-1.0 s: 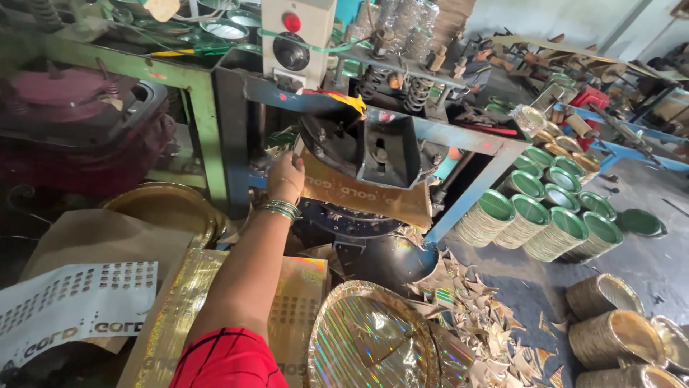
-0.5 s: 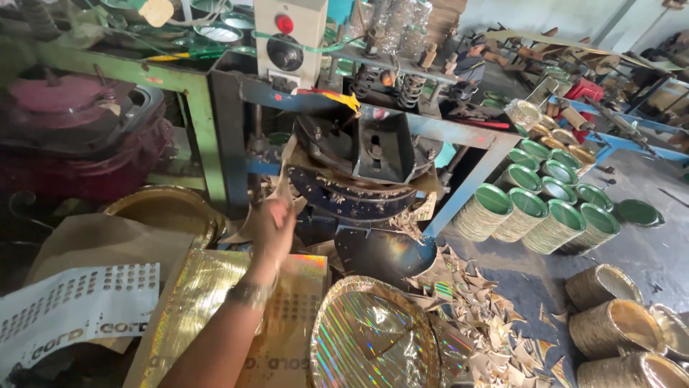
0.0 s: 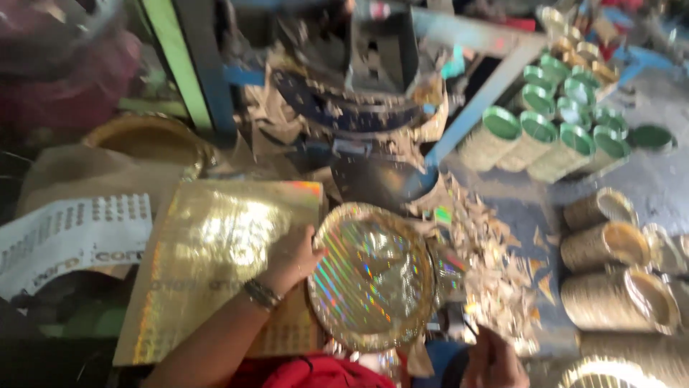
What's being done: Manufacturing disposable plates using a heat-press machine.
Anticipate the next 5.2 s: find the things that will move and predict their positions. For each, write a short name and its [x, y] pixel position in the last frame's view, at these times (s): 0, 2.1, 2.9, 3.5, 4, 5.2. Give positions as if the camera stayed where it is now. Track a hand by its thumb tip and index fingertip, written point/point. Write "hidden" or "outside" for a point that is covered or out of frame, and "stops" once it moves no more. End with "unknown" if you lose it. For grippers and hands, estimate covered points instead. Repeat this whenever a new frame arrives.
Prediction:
round gold holographic plate: [372, 276] outside outside outside stops
left hand: [326, 251]/[311, 236] [527, 356]/[518, 345] outside outside outside outside/[517, 379]
right hand: [483, 339]/[484, 331] outside outside outside outside outside

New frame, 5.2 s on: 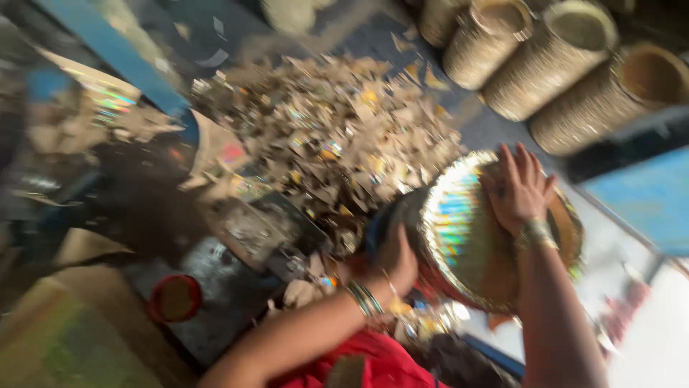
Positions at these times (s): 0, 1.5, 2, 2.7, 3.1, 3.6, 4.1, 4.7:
gold foil paper sheet: [70, 337] [70, 337] [70, 337] [70, 337] [70, 337] outside outside outside
left hand: [414, 243]/[402, 221] [411, 315]/[407, 305] [357, 322]/[363, 311] [291, 325]/[305, 307] outside outside outside outside
right hand: [484, 180]/[505, 146] [489, 184]/[506, 148] [414, 336]/[422, 311] [412, 349]/[416, 334] [256, 339]/[244, 332] [137, 307]/[140, 291] [47, 326]/[33, 302] [43, 349]/[29, 343]

